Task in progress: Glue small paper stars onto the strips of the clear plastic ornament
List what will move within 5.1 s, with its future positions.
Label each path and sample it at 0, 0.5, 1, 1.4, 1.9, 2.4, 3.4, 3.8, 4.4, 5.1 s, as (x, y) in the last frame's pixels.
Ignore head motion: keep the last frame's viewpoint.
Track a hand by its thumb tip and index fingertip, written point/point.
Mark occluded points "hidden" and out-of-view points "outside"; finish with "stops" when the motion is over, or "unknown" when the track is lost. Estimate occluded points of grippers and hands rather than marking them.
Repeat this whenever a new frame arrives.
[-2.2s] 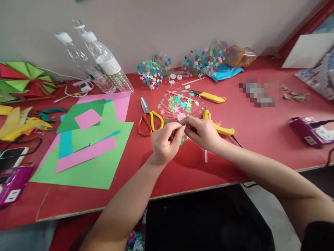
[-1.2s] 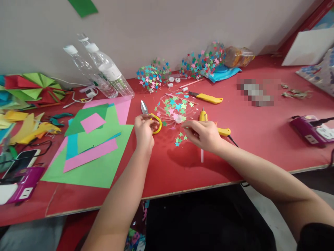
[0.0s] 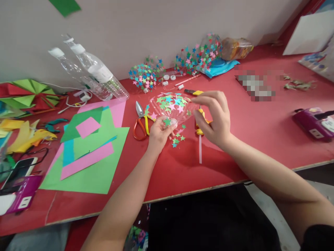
left hand: (178, 125)/(170, 121) (176, 127)/(169, 122) (177, 127)/(170, 122) (177, 127)/(169, 121) (176, 122)/(165, 120) (173, 129)/(171, 126) (174, 136)/(173, 138) (178, 143)/(175, 142) (174, 141)/(173, 144) (174, 138)/(173, 136)
right hand: (195, 112)/(190, 102) (181, 129)/(174, 122) (183, 127)/(179, 126) (183, 127)/(178, 118) (187, 110)/(190, 107) (183, 110)/(184, 102) (199, 116)/(205, 120) (187, 140)/(189, 142) (206, 126)/(210, 125) (219, 134)/(214, 130)

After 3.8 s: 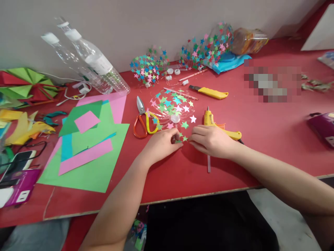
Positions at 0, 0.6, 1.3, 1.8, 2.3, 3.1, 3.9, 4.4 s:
yellow hot glue gun: (212, 125) (210, 125) (209, 126) (208, 125) (229, 120) (214, 138) (214, 143) (210, 142)
dark green paper star: hidden hidden (180, 135) (184, 141) (195, 149) (197, 144) (172, 128) (170, 128)
left hand: (181, 143)/(177, 142) (177, 141)/(176, 144) (177, 138)/(176, 136) (185, 145)/(183, 145) (197, 152)/(193, 147) (200, 148)/(193, 143) (171, 130)/(172, 132) (170, 131)/(173, 134)
right hand: (191, 141)/(192, 144) (211, 127)/(216, 126) (225, 136)/(220, 132) (218, 132)/(215, 123) (213, 126)/(219, 126) (201, 145)/(206, 144) (203, 153)/(208, 154) (199, 151)/(206, 152)

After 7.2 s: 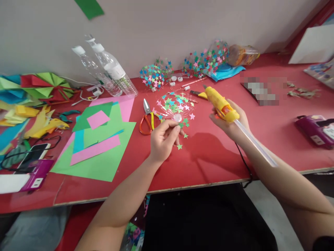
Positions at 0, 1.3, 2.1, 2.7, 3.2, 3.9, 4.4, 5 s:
yellow hot glue gun: (221, 104) (194, 113) stops
left hand: (179, 127)/(179, 129) (177, 127)/(178, 117) (177, 125)/(180, 120) stops
right hand: (212, 115)/(215, 110) (188, 122)/(188, 124) (186, 122)/(185, 125) (185, 123)/(186, 127) (184, 122)/(184, 124) (183, 122)/(183, 122) stops

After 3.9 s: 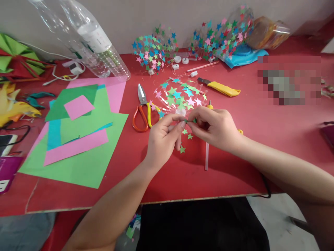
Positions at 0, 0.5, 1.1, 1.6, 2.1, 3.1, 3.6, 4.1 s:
left hand: (185, 122)/(186, 122) (185, 122)/(186, 122) (186, 123)/(187, 122) (183, 123)/(186, 121) (185, 125)/(191, 123) (187, 129)/(189, 121) (184, 129)/(187, 113) (176, 124)/(175, 117)
right hand: (191, 123)/(191, 123) (191, 123)/(190, 123) (192, 122)/(190, 122) (189, 123)/(188, 119) (187, 122)/(189, 122) (190, 121)/(190, 120) (193, 123)/(192, 125) (188, 131)/(189, 127)

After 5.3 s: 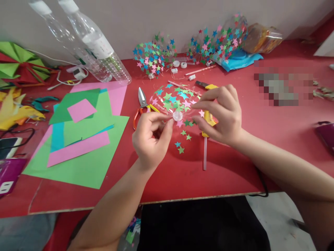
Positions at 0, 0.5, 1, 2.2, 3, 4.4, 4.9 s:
left hand: (171, 121)/(168, 119) (154, 104)/(160, 110) (167, 106)/(160, 98) (156, 107)/(157, 111) (168, 112)/(167, 97) (166, 115)/(167, 92) (166, 115)/(163, 92)
right hand: (193, 117)/(191, 109) (199, 98)/(193, 92) (209, 99)/(199, 98) (192, 121)/(189, 100) (190, 127)/(186, 107) (191, 120)/(187, 98) (217, 113)/(199, 96)

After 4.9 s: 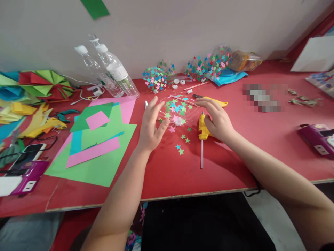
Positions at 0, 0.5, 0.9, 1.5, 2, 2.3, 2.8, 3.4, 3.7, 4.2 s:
yellow hot glue gun: (205, 128) (205, 128) (205, 128) (205, 128) (205, 128) (205, 128) (205, 129) (210, 116) (201, 137) (205, 137)
light green paper star: (181, 151) (181, 151) (181, 151) (183, 149) (188, 139) (187, 137) (154, 113) (170, 121) (172, 123) (172, 123)
left hand: (168, 120)/(166, 103) (162, 115)/(161, 105) (150, 113)/(148, 105) (166, 123)/(170, 123) (186, 138)/(183, 145) (190, 138)/(186, 150) (156, 115)/(160, 124) (169, 124)/(170, 131) stops
right hand: (209, 119)/(193, 106) (206, 119)/(195, 108) (185, 149)/(187, 149) (186, 147)/(188, 150) (194, 136)/(194, 138) (193, 143)/(192, 145) (212, 132)/(214, 128) (217, 126)/(214, 117) (202, 146)/(199, 135) (200, 144)/(206, 143)

